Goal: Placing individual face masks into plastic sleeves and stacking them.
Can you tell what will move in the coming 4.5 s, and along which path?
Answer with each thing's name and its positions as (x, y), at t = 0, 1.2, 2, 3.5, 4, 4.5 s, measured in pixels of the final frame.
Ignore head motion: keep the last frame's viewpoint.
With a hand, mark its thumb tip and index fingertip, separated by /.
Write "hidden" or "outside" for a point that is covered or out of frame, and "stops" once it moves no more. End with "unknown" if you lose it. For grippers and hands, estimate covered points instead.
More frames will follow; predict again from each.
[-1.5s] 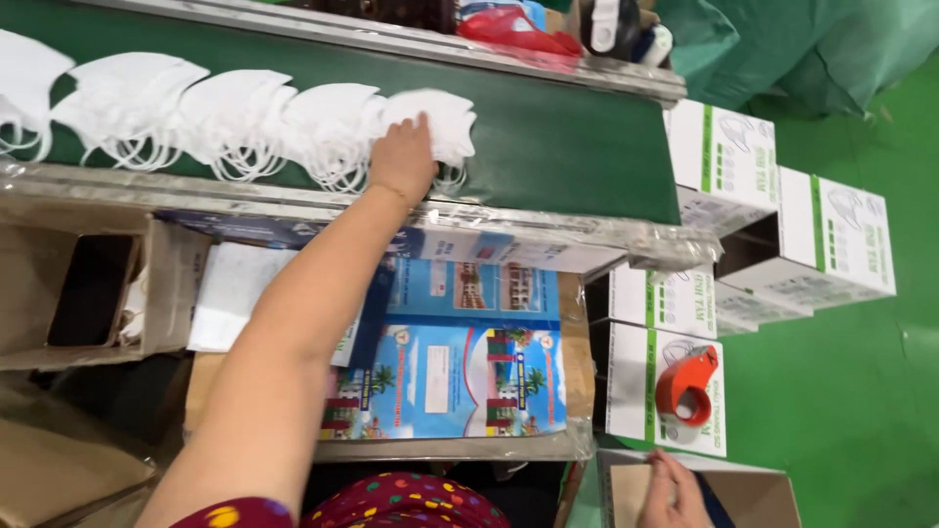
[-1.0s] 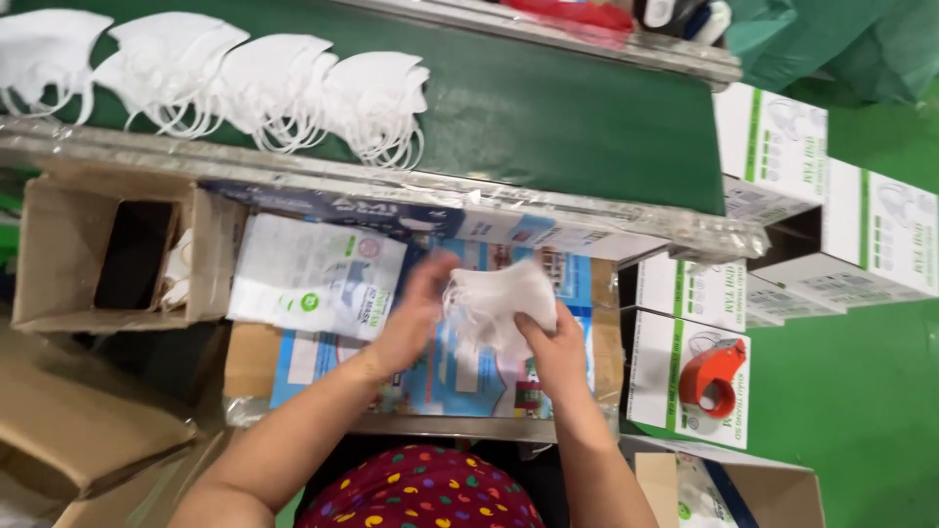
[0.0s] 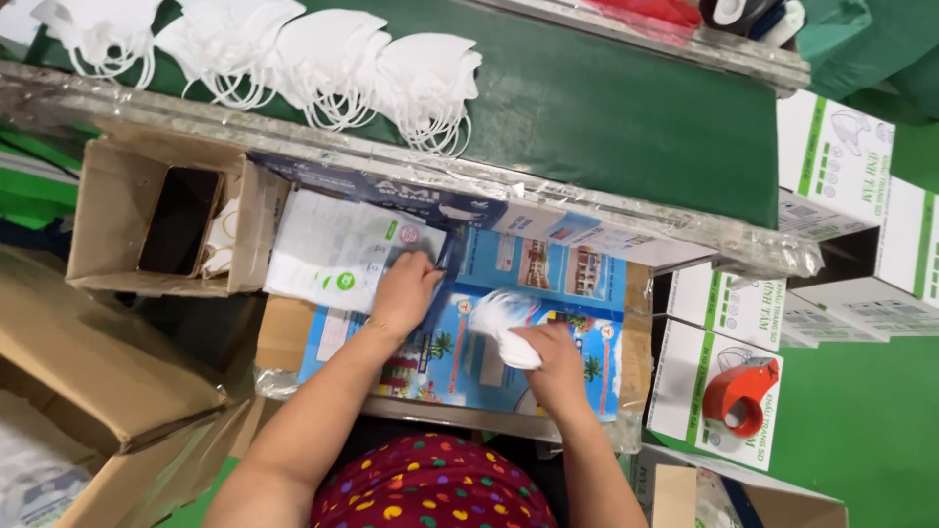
stack of white face masks: (428, 85) (428, 85) (454, 73) (479, 358) (501, 323) (476, 345)
white and navy plastic mask sleeve: (367, 258) (468, 369) (564, 301) stops
white and navy plastic mask sleeve: hidden (375, 262) (375, 262) (364, 255) (436, 268) (469, 359)
left hand: (441, 275)/(430, 274) (487, 306)/(477, 303) (450, 100)/(449, 68) (439, 266)/(427, 261) (476, 314)/(473, 309) (491, 311)/(491, 307)
right hand: (518, 351)/(513, 333) (504, 352)/(508, 333) (589, 328)/(635, 308) (488, 363)/(483, 336) (489, 337)/(490, 323) (484, 371)/(478, 348)

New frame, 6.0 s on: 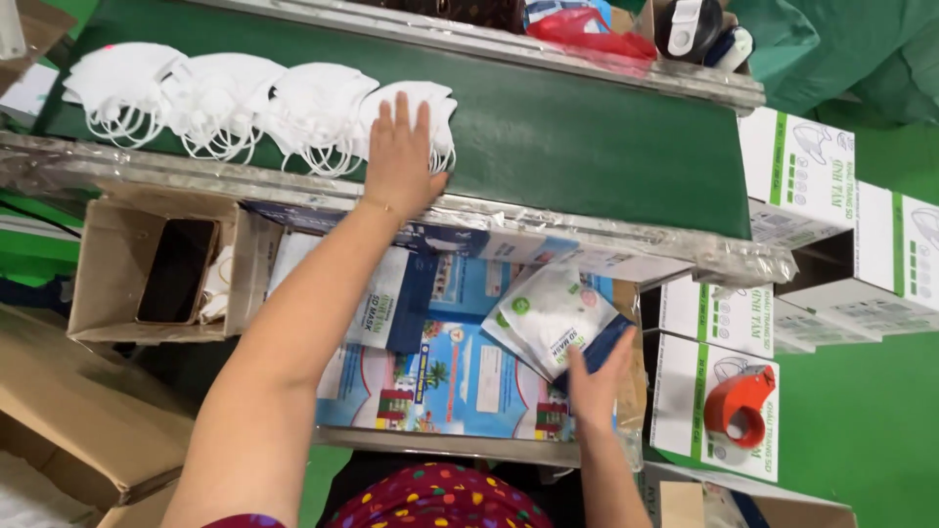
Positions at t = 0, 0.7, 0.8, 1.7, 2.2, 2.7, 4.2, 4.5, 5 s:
stack of white face masks: (411, 125) (490, 323) (484, 335) (485, 357) (498, 378) (457, 336) hidden hidden hidden
stack of white face masks: (323, 110) (323, 110) (323, 110) (323, 110) (323, 110) (323, 110) (323, 110) (419, 105) (495, 272)
white and navy plastic mask sleeve: (374, 296) (374, 296) (374, 296) (374, 296) (330, 280) (392, 285) (479, 357) (571, 305) (565, 310)
left hand: (446, 165)/(428, 101) (453, 334)/(460, 281) (443, 341)/(446, 267) (459, 370)/(484, 324) (399, 299)/(398, 294) (436, 333)/(428, 323) (445, 309)/(446, 296) (443, 156)/(422, 93) (459, 288)/(469, 267)
right hand: (572, 349)/(604, 327) (505, 349)/(514, 310) (491, 357)/(501, 329) (473, 379)/(489, 337) (504, 382)/(498, 366) (462, 349)/(466, 331) (525, 351)/(520, 352) (545, 348)/(600, 320) (518, 347)/(565, 292)

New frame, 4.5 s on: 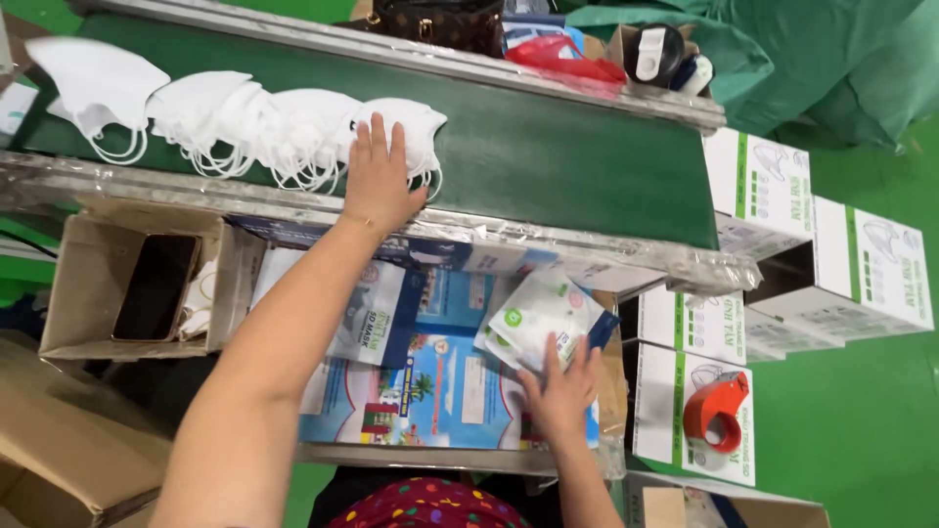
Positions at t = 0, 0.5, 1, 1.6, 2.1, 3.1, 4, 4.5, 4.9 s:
stack of white face masks: (399, 135) (477, 294) (462, 384) (453, 379) (434, 404) (463, 372) hidden hidden hidden
stack of white face masks: (311, 132) (311, 132) (311, 132) (311, 132) (311, 132) (311, 132) (311, 132) (291, 129) (326, 119)
white and navy plastic mask sleeve: (359, 311) (359, 311) (359, 311) (324, 311) (325, 312) (423, 397) (447, 415) (534, 320) (536, 326)
left hand: (423, 183)/(401, 124) (442, 310)/(451, 289) (437, 405)/(462, 340) (391, 330)/(389, 320) (397, 330)/(387, 314) (438, 353)/(433, 323) (473, 387)/(464, 379) (357, 175)/(333, 115) (317, 152)/(313, 137)
right hand: (529, 366)/(580, 336) (503, 366)/(545, 310) (444, 416)/(478, 356) (469, 404)/(465, 369) (458, 416)/(444, 396) (460, 402)/(458, 391) (476, 399)/(471, 395) (529, 354)/(571, 320) (508, 358)/(538, 320)

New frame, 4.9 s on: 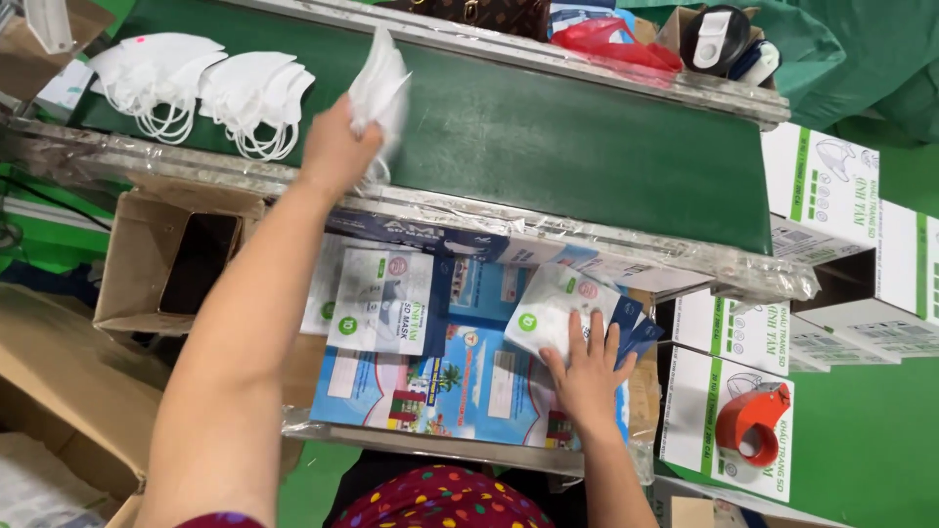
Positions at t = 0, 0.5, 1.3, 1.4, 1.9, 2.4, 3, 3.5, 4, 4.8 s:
stack of white face masks: (379, 95) (496, 352) (500, 388) (476, 391) (493, 363) (506, 368) hidden hidden hidden hidden
white and navy plastic mask sleeve: (390, 302) (390, 302) (377, 293) (379, 292) (471, 311) (452, 405) (501, 413) (508, 404) (526, 397) (600, 326)
left hand: (366, 129)/(363, 113) (456, 371)/(450, 290) (427, 309)/(426, 297) (425, 304)/(424, 295) (447, 358)/(438, 355) (476, 350)/(476, 345) (509, 390)/(509, 380) (525, 390)/(526, 379) (527, 383)/(532, 370) (556, 309)/(519, 268)
right hand: (543, 349)/(577, 313) (509, 382)/(535, 340) (514, 415)/(506, 395) (501, 410)/(490, 383) (487, 363)/(498, 341) (493, 403)/(488, 381) (514, 405)/(522, 376) (527, 390)/(524, 383) (529, 391)/(528, 377) (616, 354)/(617, 343)

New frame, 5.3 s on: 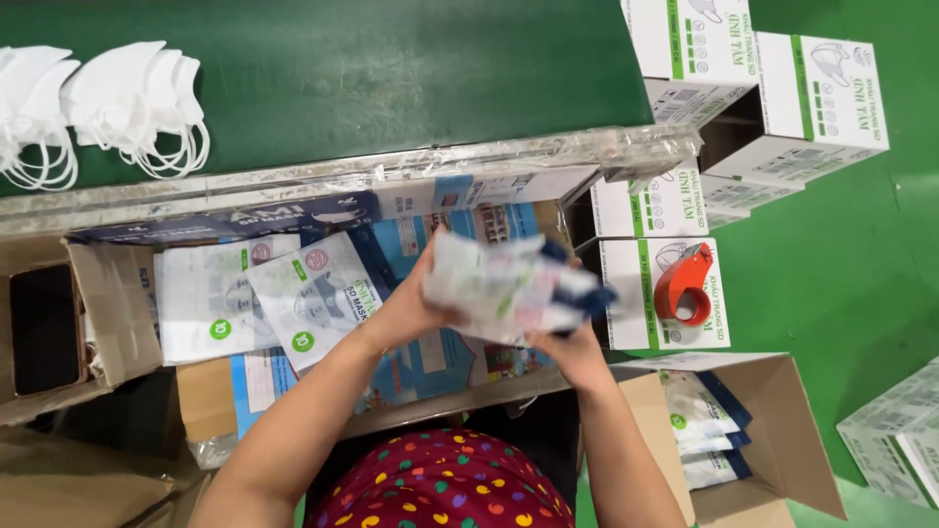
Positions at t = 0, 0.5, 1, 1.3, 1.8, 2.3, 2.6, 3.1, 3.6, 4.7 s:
stack of white face masks: (135, 100) (135, 100) (135, 100) (135, 100) (135, 100) (135, 100) (264, 81) (432, 236) (448, 316) (454, 305)
white and navy plastic mask sleeve: (514, 290) (488, 331) (763, 444) (689, 381) (710, 379) (721, 399) (679, 414) stops
white and navy plastic mask sleeve: (323, 293) (323, 293) (323, 293) (323, 293) (323, 293) (323, 293) (323, 293) (323, 293) (323, 293) (356, 319)
left hand: (465, 323)/(440, 227) (468, 369)/(456, 288) (509, 371)/(516, 328) (499, 365)/(509, 341) (507, 367)/(515, 344) (448, 315)/(453, 284) (304, 130)/(246, 62) (387, 265)/(387, 221) (409, 349)/(422, 292) (403, 338)/(395, 336)
right hand: (533, 325)/(571, 271) (515, 365)/(528, 312) (788, 413)/(778, 411) (701, 356)/(709, 358) (660, 386)/(687, 361) (685, 390)/(707, 371) (682, 368)/(696, 361) (477, 306)/(505, 237) (436, 337)/(443, 301) (430, 320)/(430, 315)

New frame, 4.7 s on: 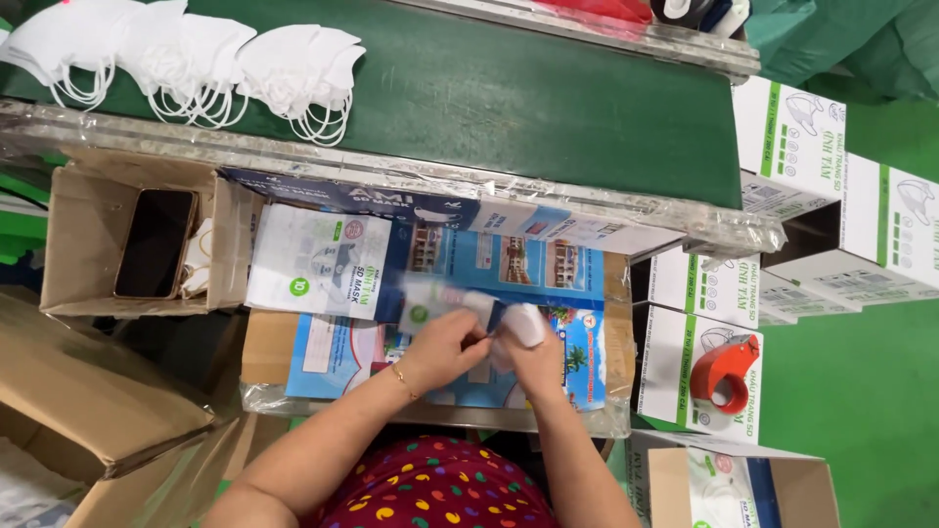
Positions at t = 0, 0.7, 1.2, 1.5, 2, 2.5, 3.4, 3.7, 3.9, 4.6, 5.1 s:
stack of white face masks: (301, 73) (301, 73) (301, 73) (301, 73) (320, 60) (478, 342) (472, 329) (445, 375) (470, 336) hidden hidden
white and navy plastic mask sleeve: (448, 311) (456, 336) (454, 379) (451, 379) (554, 295) stops
white and navy plastic mask sleeve: (330, 264) (330, 264) (330, 264) (330, 264) (330, 264) (330, 264) (334, 267) (375, 276) (425, 281) (439, 369) (444, 382)
left hand: (484, 341)/(476, 337) (470, 316)/(472, 311) (486, 343)/(476, 335) (484, 340)/(476, 332) (325, 103)/(309, 57) (451, 348)/(446, 270) (392, 278)/(390, 263) (419, 292)/(409, 293) (451, 337)/(440, 331) (468, 328)/(466, 325) (468, 349)/(467, 339)
right hand: (504, 333)/(503, 328) (483, 365)/(482, 345) (500, 370)/(494, 353) (502, 352)/(501, 352) (570, 333)/(614, 307) (492, 355)/(500, 326) (500, 364)/(490, 333) (473, 374)/(470, 348) (485, 337)/(487, 323) (481, 386)/(469, 375) (485, 351)/(485, 347)

